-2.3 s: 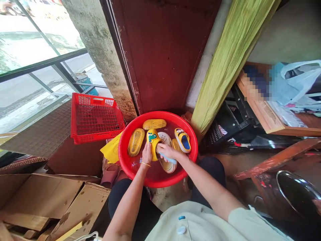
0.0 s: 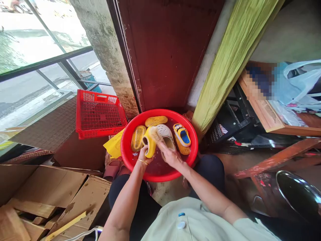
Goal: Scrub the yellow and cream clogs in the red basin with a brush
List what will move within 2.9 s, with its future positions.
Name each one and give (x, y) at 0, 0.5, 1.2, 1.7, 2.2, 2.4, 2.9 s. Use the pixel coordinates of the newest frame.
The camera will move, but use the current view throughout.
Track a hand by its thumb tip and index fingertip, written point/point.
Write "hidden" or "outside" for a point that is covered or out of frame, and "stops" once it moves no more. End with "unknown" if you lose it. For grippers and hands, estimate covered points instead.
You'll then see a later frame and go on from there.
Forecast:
scrub brush with blue handle: (159, 140) (164, 130) (172, 137) (173, 133) (166, 136) (168, 137) (166, 140)
yellow clog with green dinosaur: (149, 143) (154, 138) (154, 136) (164, 138) (157, 142) (159, 144) (152, 141)
left hand: (151, 146)/(151, 145) (155, 148)/(151, 139) (154, 146)/(149, 138) (166, 153)/(163, 142) (159, 143)/(156, 135) (160, 147)/(159, 139) (148, 138)/(154, 137)
right hand: (165, 153)/(161, 143) (167, 142)/(163, 132) (173, 146)/(175, 137) (172, 131)/(169, 134) (170, 149)/(169, 138) (173, 149)/(169, 140) (175, 153)/(170, 143)

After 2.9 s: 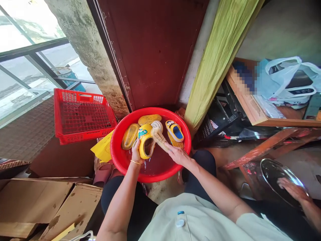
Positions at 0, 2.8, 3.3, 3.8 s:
scrub brush with blue handle: (160, 139) hidden (177, 121) (173, 130)
yellow clog with green dinosaur: (146, 141) (124, 139) stops
yellow clog with teal strap: (149, 119) (149, 119) (155, 120) (152, 131)
left hand: (140, 138)/(147, 137) (151, 126)/(152, 114) (155, 124)/(157, 116) (161, 136)/(158, 126)

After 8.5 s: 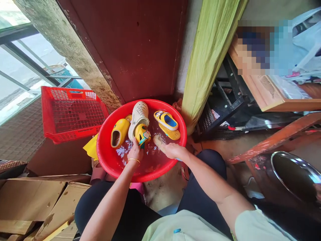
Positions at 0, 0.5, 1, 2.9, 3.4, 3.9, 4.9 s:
scrub brush with blue handle: hidden (153, 135) (160, 129) (159, 136) (165, 125) (163, 123) (160, 123)
yellow clog with teal strap: (142, 135) (145, 140) (139, 135) (148, 142) (134, 130) (158, 139) (164, 144)
cream clog: (138, 118) (138, 118) (138, 118) (138, 118) (138, 118) (138, 118) (145, 120)
left hand: (141, 150)/(134, 139) (140, 148)/(140, 144) (135, 143)/(134, 139) (142, 151)/(143, 146) (133, 143)/(129, 140) (157, 145)/(156, 143) (137, 131)/(142, 134)

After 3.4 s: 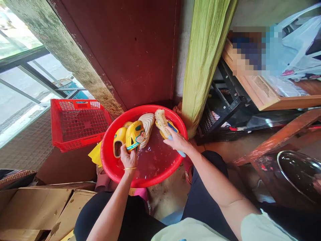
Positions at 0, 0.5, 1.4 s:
yellow clog with teal strap: (135, 135) (159, 143) (165, 147)
left hand: (134, 148)/(131, 145) (158, 149)/(158, 147) (138, 136)/(143, 139)

